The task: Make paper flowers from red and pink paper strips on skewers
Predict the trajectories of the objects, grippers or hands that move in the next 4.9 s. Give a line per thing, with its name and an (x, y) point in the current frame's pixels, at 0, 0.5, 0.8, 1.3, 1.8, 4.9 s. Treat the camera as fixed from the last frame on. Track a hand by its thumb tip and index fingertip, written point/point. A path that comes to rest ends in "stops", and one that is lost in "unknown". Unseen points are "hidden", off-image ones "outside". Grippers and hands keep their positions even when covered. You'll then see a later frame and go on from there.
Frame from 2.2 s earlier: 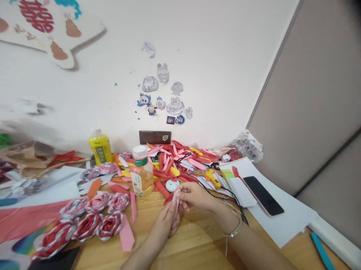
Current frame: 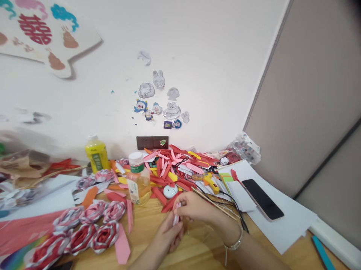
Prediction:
bunch of pink and white folded paper strips: (177, 214) (164, 208) (161, 206) (159, 207) (150, 205) (164, 210)
red folded paper strip: hidden hidden hidden hidden (148, 209) (179, 261)
pink folded paper strip: hidden hidden hidden hidden (170, 193) (173, 206)
left hand: (185, 218)/(184, 221) (173, 205)/(170, 219) (170, 204)/(168, 215) (166, 202)/(168, 208) (161, 198)/(167, 207) (178, 209)/(175, 202)
right hand: (178, 213)/(176, 215) (172, 189)/(167, 187) (162, 175)/(157, 177) (163, 175)/(162, 177) (170, 178)/(167, 176) (178, 202)/(175, 192)

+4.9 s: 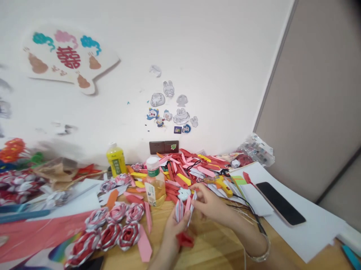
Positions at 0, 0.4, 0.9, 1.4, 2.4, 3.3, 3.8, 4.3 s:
white folded paper strip: (192, 207) (191, 209) (186, 218) (190, 216) (190, 218) hidden hidden hidden
left hand: (192, 211)/(189, 203) (189, 205)/(188, 212) (190, 207)/(189, 225) (192, 210)/(192, 225) (192, 209)/(195, 218) (190, 207)/(192, 222) (188, 204)/(192, 219) (186, 204)/(190, 219)
right hand: (193, 203)/(188, 194) (195, 201)/(189, 188) (189, 209)/(186, 197) (189, 196)/(193, 205) (190, 197)/(193, 208) (196, 185)/(194, 184) (201, 171)/(203, 166) (204, 170)/(200, 173)

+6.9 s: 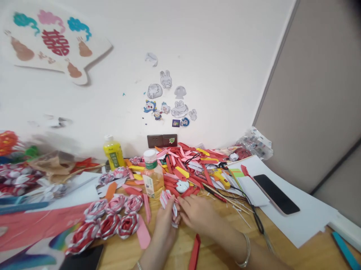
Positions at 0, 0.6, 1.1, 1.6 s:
bunch of pink and white folded paper strips: (170, 206) (175, 204) (178, 205) (181, 206)
pink folded paper strip: (178, 205) (181, 193) (183, 202) (185, 207)
left hand: (177, 194)/(176, 204) (184, 196)/(182, 202) (186, 199)/(185, 211) unknown
right hand: (182, 209)/(179, 202) (187, 199)/(188, 209) (186, 205)/(187, 214) (192, 200)/(192, 206)

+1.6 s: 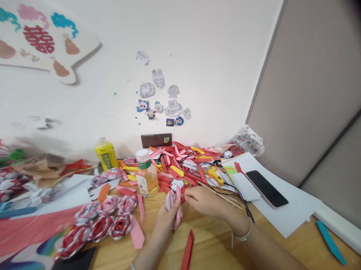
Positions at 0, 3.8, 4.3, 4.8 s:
bunch of pink and white folded paper strips: (174, 205) (165, 199) (167, 198) (169, 199)
red folded paper strip: (187, 251) hidden (190, 191) (193, 202)

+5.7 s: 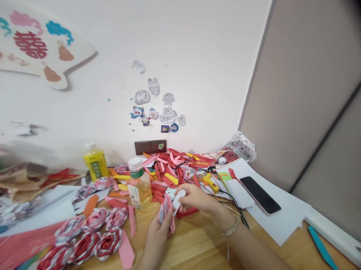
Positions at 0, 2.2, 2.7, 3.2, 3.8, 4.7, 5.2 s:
bunch of pink and white folded paper strips: (167, 212) hidden hidden (197, 181) (200, 192) (205, 195) (208, 197)
white folded paper strip: (178, 200) (176, 216) (186, 206) (203, 183) (202, 188) hidden hidden
right hand: (180, 201)/(175, 196) (186, 220)/(185, 218) (197, 209)/(197, 214) (207, 186)/(206, 195) (208, 194)/(210, 203) (208, 193)/(200, 187) (211, 184)/(205, 180)

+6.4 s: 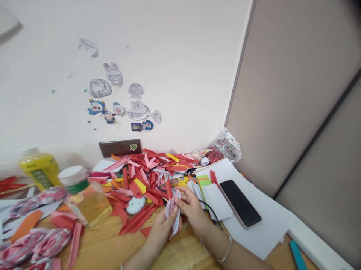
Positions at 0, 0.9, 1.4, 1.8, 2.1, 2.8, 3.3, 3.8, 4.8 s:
bunch of pink and white folded paper strips: (173, 212) (171, 214) (171, 214) (174, 214) (174, 213) (173, 213) (173, 215) (174, 218) (173, 220)
left hand: (180, 205)/(180, 223) (177, 203)/(180, 215) (177, 203)/(179, 219) (180, 205)/(180, 227) (179, 208)/(181, 228) (176, 203)/(177, 201) (176, 204)/(180, 211) (177, 204)/(181, 208) (176, 205)/(181, 213)
right hand: (176, 199)/(175, 190) (177, 198)/(176, 194) (176, 200)/(174, 195) (175, 202)/(177, 201) (173, 204)/(174, 202) (171, 205)/(169, 201) (175, 198)/(175, 204) (176, 199)/(175, 206) (173, 203)/(171, 203)

